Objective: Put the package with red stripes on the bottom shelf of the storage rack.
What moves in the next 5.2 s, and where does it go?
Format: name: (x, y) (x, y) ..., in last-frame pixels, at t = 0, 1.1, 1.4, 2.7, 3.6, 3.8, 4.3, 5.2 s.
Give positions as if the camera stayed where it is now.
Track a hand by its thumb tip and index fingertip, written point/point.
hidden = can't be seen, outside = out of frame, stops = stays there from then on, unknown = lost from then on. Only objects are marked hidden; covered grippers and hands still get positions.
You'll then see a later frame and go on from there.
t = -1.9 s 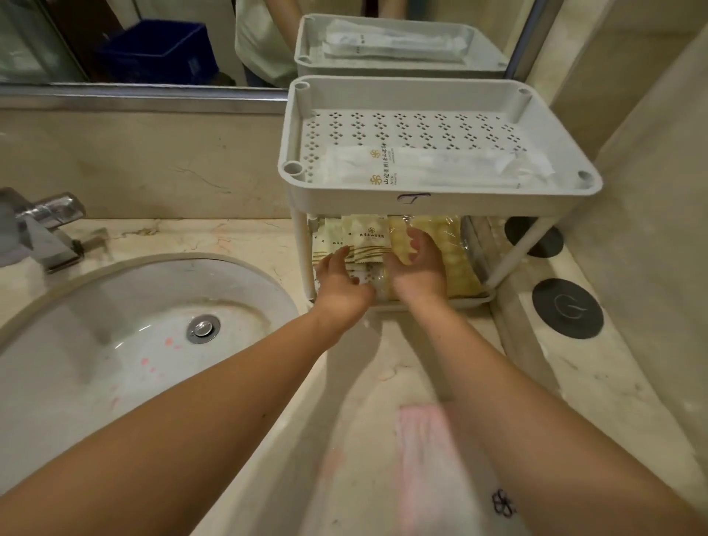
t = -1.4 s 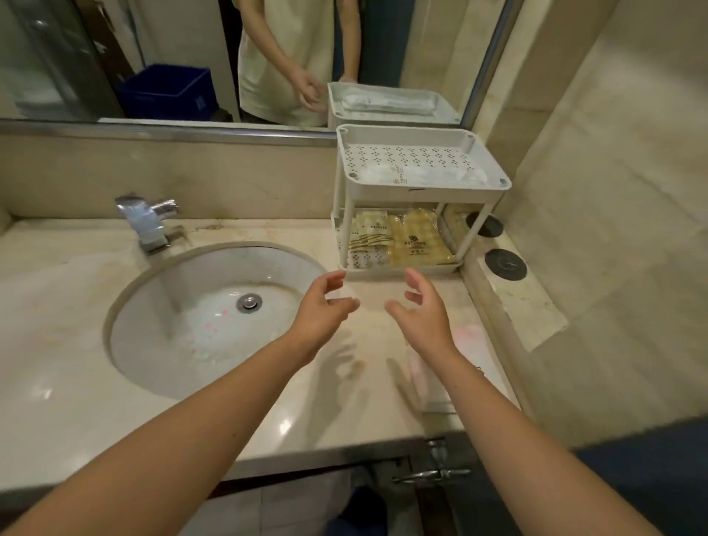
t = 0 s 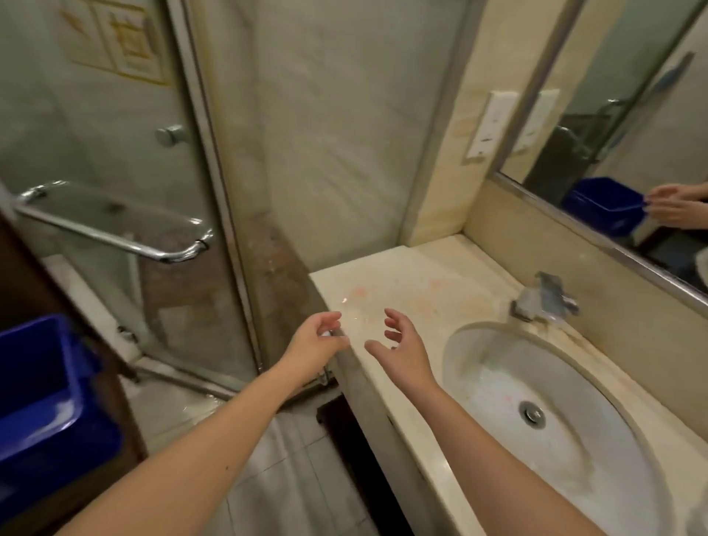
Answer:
small clear packet with red stripe: hidden (81, 403) (81, 403) (81, 403) (70, 412) (71, 414) (30, 405) (20, 444)
small clear packet with red stripe: hidden hidden hidden (73, 426) (73, 426) (73, 426) (73, 426) (57, 427)
left hand: (347, 341)/(341, 317) outside outside outside (30, 436)/(33, 427) (34, 436)/(38, 426) (16, 416)/(21, 416) outside/(1, 453)
right hand: (366, 341)/(383, 308) (6, 431)/(17, 383) outside (2, 408)/(14, 383) (72, 411)/(66, 396) (76, 407)/(67, 395) (25, 403)/(21, 397) (72, 417)/(67, 404)

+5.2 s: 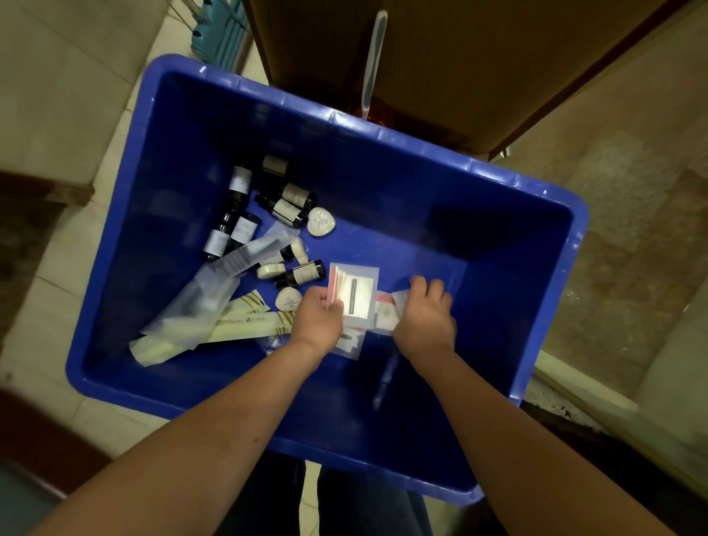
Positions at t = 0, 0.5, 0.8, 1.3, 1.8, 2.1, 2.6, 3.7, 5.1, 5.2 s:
small clear packet with red stripe: (353, 294) (350, 280) (348, 282) (411, 457) hidden outside outside outside outside outside
small clear packet with red stripe: (391, 311) (414, 298) (434, 341) outside hidden hidden hidden outside outside outside
left hand: (335, 300)/(336, 297) (329, 289)/(333, 278) (319, 297)/(327, 283) (363, 483)/(388, 471) unknown
right hand: (413, 327)/(414, 286) (413, 302)/(412, 276) (421, 330)/(423, 309) outside unknown

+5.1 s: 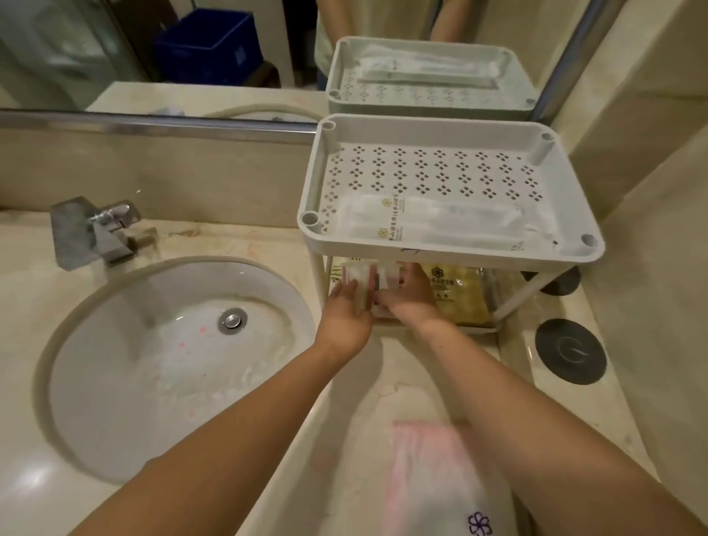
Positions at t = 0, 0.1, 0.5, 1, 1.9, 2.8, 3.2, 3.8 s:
small clear packet with red stripe: (356, 277) (354, 277) (350, 280) (350, 294) (350, 294) hidden hidden hidden
small clear packet with red stripe: (384, 277) (381, 276) (374, 281) (371, 295) (301, 398) hidden hidden hidden
left hand: (364, 299)/(372, 280) (362, 302)/(370, 272) (359, 315)/(366, 285) (333, 339)/(339, 310) outside unknown
right hand: (369, 290)/(389, 269) (367, 288)/(385, 274) (360, 297)/(380, 268) (385, 304)/(391, 266) (59, 525)/(68, 453) unknown

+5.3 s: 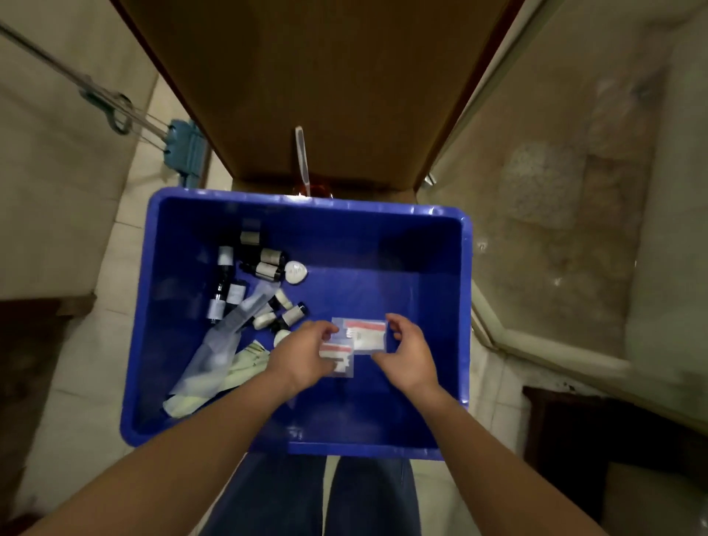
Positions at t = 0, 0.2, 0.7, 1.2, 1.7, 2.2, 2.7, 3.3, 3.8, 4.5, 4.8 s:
small clear packet with red stripe: (337, 357) (337, 357) (337, 356) (333, 352) (369, 358) (548, 526) outside outside outside outside outside
small clear packet with red stripe: (364, 335) (364, 335) (360, 336) (356, 320) (426, 335) outside outside hidden hidden hidden hidden
left hand: (335, 364)/(336, 329) (335, 363)/(341, 332) (332, 357)/(334, 330) (334, 351)/(318, 354) (369, 348)/(370, 349) (555, 517)/(546, 495) outside outside outside outside outside
right hand: (375, 351)/(387, 314) (373, 346)/(381, 314) (378, 341)/(377, 326) (371, 335)/(372, 336) (426, 357)/(422, 357) outside outside outside outside outside outside

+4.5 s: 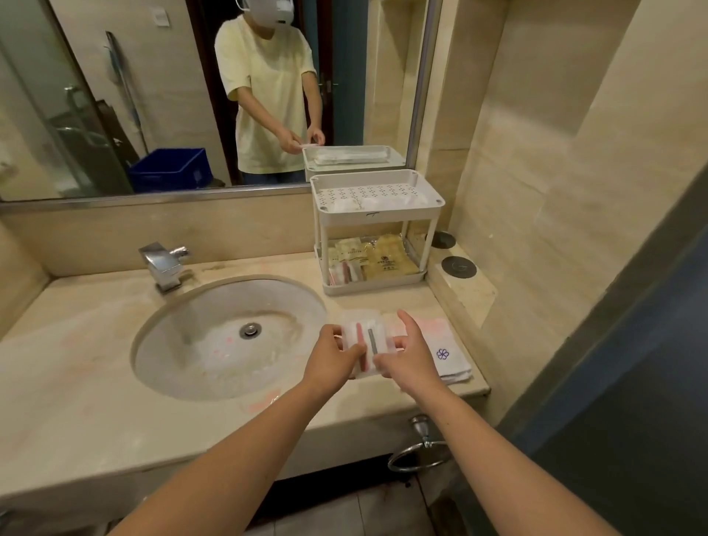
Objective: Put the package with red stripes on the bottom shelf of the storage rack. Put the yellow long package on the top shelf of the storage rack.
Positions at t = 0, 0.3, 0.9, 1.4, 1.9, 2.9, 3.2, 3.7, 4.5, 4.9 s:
small clear packet with red stripe: (365, 347) (369, 303) (361, 267) (359, 267) (359, 264) (357, 268) (357, 268) hidden hidden hidden
small clear packet with red stripe: (374, 340) (378, 290) (368, 248) (363, 250) (364, 245) (358, 253) hidden hidden hidden hidden
left hand: (359, 344)/(346, 332) (368, 315)/(347, 292) (347, 281)/(348, 261) (347, 286)/(345, 261) (346, 286)/(344, 261) (223, 385)/(203, 369) (124, 487)/(96, 474) outside unknown
right hand: (375, 359)/(398, 310) (379, 315)/(396, 279) (370, 271)/(378, 248) (364, 272)/(379, 244) (365, 273)/(374, 247) (247, 354)/(237, 329) (158, 437)/(140, 405) outside unknown

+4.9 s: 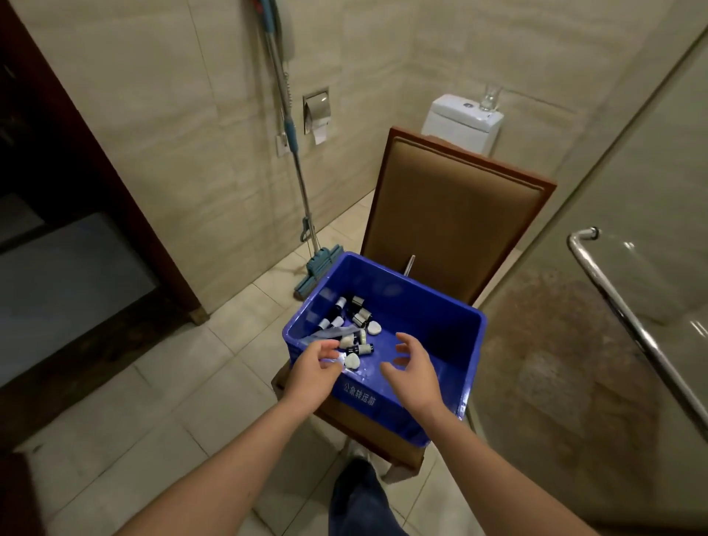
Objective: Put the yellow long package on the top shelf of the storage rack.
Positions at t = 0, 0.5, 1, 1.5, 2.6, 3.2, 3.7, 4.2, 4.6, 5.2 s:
long pale yellow package: hidden (331, 359) (331, 359) (331, 359) (343, 355) (397, 306) (415, 288) (431, 314) (482, 429) outside
long pale yellow package: hidden (328, 355) (328, 355) (328, 355) (350, 355) (410, 326) (438, 317) (448, 350) (495, 478) outside
left hand: (340, 361)/(339, 344) (340, 331)/(338, 318) (339, 335)/(338, 321) (321, 347)/(328, 326) (328, 347)/(336, 324) (397, 303)/(393, 299) (418, 272)/(419, 275) (443, 299)/(447, 302) (505, 416)/(510, 422) outside
right hand: (383, 361)/(397, 332) (388, 329)/(395, 311) (372, 337)/(377, 322) (338, 352)/(339, 340) (352, 366)/(350, 359) (401, 321)/(401, 316) (448, 302)/(443, 298) (457, 339)/(457, 329) (509, 473)/(515, 455) outside

